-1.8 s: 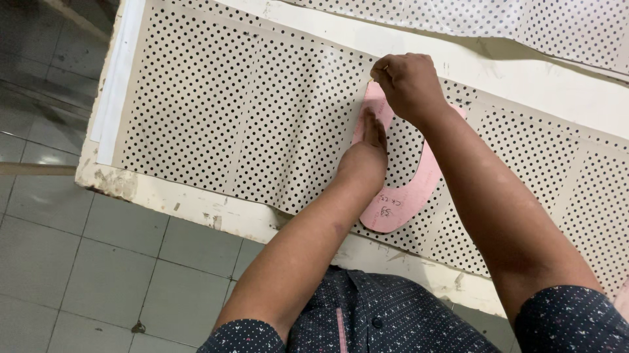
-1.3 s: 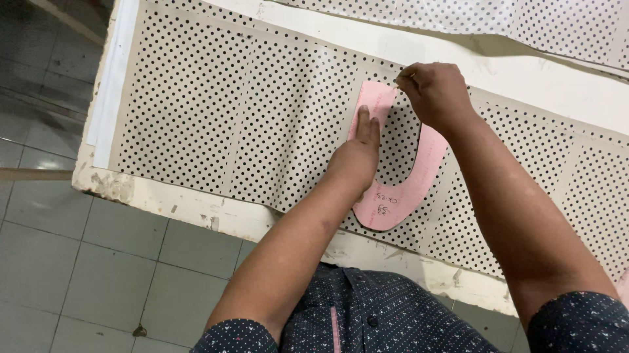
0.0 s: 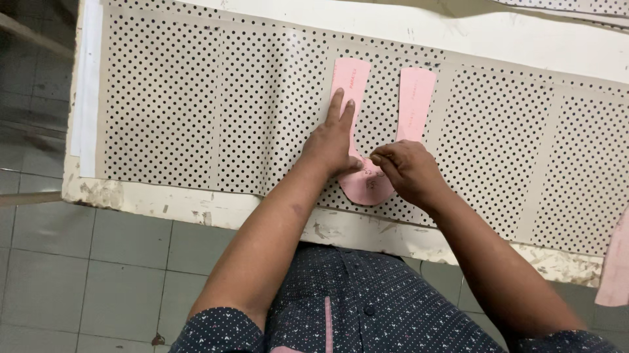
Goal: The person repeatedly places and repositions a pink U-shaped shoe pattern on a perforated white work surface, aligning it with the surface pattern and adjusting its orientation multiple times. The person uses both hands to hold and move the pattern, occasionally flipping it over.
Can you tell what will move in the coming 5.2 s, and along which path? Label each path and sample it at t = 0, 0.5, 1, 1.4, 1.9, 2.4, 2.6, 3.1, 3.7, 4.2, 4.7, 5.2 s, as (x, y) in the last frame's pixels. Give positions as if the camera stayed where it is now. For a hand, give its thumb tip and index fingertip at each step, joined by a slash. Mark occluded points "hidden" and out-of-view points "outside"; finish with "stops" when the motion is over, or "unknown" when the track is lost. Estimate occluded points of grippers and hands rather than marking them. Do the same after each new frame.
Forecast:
pink U-shaped shoe pattern marked 39: (371, 176) (382, 176) (389, 176) (391, 172) (389, 171) (387, 171) (387, 171) (388, 174) (380, 182) (382, 178) (376, 175) (376, 170)
small yellowish tracing pen: (374, 159) (400, 155) (414, 128) (417, 81) (418, 49) (450, 53) (454, 57) (441, 121) (423, 183) (370, 213) (365, 207) (348, 170)
left hand: (358, 169)/(349, 101) (358, 146)/(354, 121) (366, 152)/(368, 122) (378, 159)/(413, 116) (373, 149)/(419, 103) (369, 144)/(417, 104) (368, 141)/(417, 105) (367, 158)/(411, 132) (369, 181)/(403, 147) (371, 185)/(367, 122) (354, 162)/(347, 143) (384, 191)/(389, 163)
right hand: (375, 158)/(376, 156) (402, 153)/(403, 154) (414, 128)/(416, 130) (417, 84)/(418, 86) (418, 50)/(420, 51) (448, 50)/(450, 51) (456, 57)/(455, 57) (443, 118)/(443, 118) (421, 187)/(423, 184) (371, 220)/(372, 214) (364, 208)/(368, 205) (347, 180)/(345, 175)

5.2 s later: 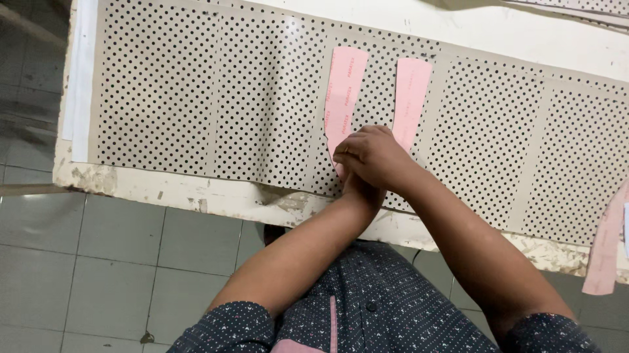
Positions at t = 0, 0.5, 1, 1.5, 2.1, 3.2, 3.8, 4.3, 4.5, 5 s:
pink U-shaped shoe pattern marked 39: (368, 157) (366, 159) (377, 155) (375, 157) (417, 122) (504, 115) (503, 110) (501, 107) (502, 109) (502, 114)
small yellowish tracing pen: (341, 151) (327, 109) (430, 60) hidden hidden hidden (526, 196) (528, 198) (528, 199) (526, 202)
left hand: (375, 178)/(380, 150) (368, 170)/(363, 148) (280, 132)/(266, 113) (227, 126)/(193, 111) (230, 143)/(192, 125) (418, 215)/(413, 182) (434, 207)/(428, 182) (429, 204)/(427, 182) (428, 203)/(427, 182) (425, 204)/(424, 186)
right hand: (340, 161)/(338, 157) (326, 111)/(330, 111) (406, 94)/(429, 60) (410, 106)/(429, 58) (523, 165)/(521, 165) (520, 218)/(526, 202) (509, 210)/(518, 184) (509, 215)/(521, 182) (521, 208)/(520, 183) (523, 209)/(517, 188)

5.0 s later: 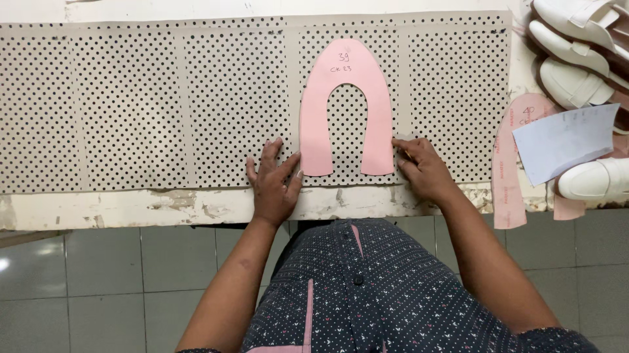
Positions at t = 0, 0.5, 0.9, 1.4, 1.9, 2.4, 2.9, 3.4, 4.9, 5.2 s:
left hand: (300, 175)/(298, 159) (300, 174)/(297, 157) (300, 174)/(297, 159) (299, 173)/(298, 157) (300, 172)/(299, 156) (299, 172)/(298, 156) (299, 173)/(298, 159) (298, 172)/(297, 157) (325, 158)/(321, 145) (369, 162)/(349, 120)
right hand: (399, 161)/(392, 141) (389, 174)/(393, 142) (388, 172)/(392, 142) (388, 173)/(393, 143) (387, 175)/(392, 140) (388, 174)/(393, 141) (388, 176)/(393, 144) (387, 176)/(392, 144) (386, 175)/(391, 142) (395, 164)/(396, 141)

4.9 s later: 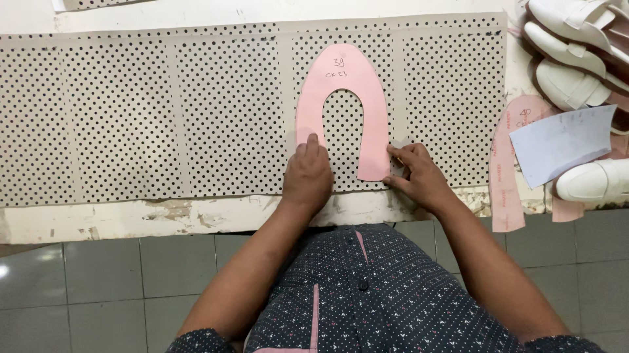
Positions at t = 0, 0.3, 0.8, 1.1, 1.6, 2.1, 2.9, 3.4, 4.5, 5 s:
left hand: (323, 165)/(319, 152) (368, 169)/(347, 127) (361, 173)/(339, 142) (362, 176)/(341, 144) (296, 159)/(292, 135) (299, 159)/(300, 137) (300, 162)/(300, 140) stops
right hand: (385, 181)/(389, 148) (393, 170)/(394, 147) (325, 142)/(325, 140) (318, 125)/(324, 133) (387, 158)/(395, 122) (388, 159)/(392, 124) (393, 154)/(392, 125) (394, 160)/(393, 128) stops

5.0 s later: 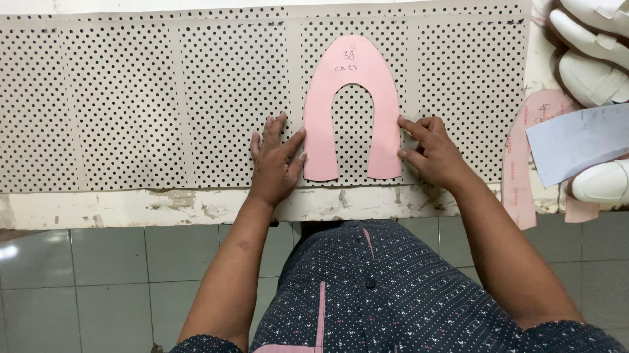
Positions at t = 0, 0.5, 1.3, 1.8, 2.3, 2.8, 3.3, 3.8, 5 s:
small yellowish tracing pen: (406, 132) (407, 133) (409, 133) (410, 133) (409, 132) (405, 130) (313, 159) (303, 145) (321, 54)
left hand: (304, 155)/(305, 134) (305, 155)/(305, 133) (308, 158)/(303, 134) (309, 158)/(304, 132) (310, 155)/(315, 140) (381, 164)/(345, 123) (377, 159)/(360, 127) (382, 163)/(373, 129) (382, 160)/(379, 123)
right hand: (402, 154)/(400, 121) (403, 154)/(401, 121) (405, 152)/(401, 121) (400, 160)/(402, 123) (400, 159)/(401, 123) (397, 143)/(401, 124) (307, 170)/(308, 166) (304, 151)/(306, 152) (320, 53)/(323, 57)

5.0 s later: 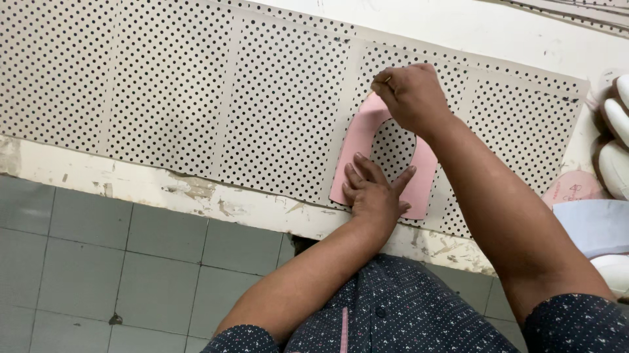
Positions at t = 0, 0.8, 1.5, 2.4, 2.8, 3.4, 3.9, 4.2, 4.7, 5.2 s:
pink U-shaped shoe pattern marked 39: (395, 106) (400, 105) (402, 109) (405, 114) (406, 113) (402, 111) (401, 110) stops
small yellowish tracing pen: (376, 86) (421, 63) (437, 213) (434, 234) (399, 225) (402, 212) (417, 175) (421, 159) (421, 120) (388, 123)
left hand: (407, 202)/(413, 165) (408, 202)/(414, 163) (408, 207)/(412, 167) (405, 207)/(408, 169) (402, 206)/(384, 158) (359, 186)/(362, 160) (347, 188)/(350, 173) (347, 187)/(351, 174) (351, 182)/(352, 179) (352, 184)/(352, 179)
right hand: (376, 85)/(377, 89) (421, 62)/(423, 60) (436, 216)/(437, 214) (433, 236)/(434, 233) (404, 233)/(405, 228) (400, 214)/(402, 212) (415, 180)/(417, 177) (420, 160)/(422, 159) (419, 122)/(422, 121) (386, 127)/(387, 126)

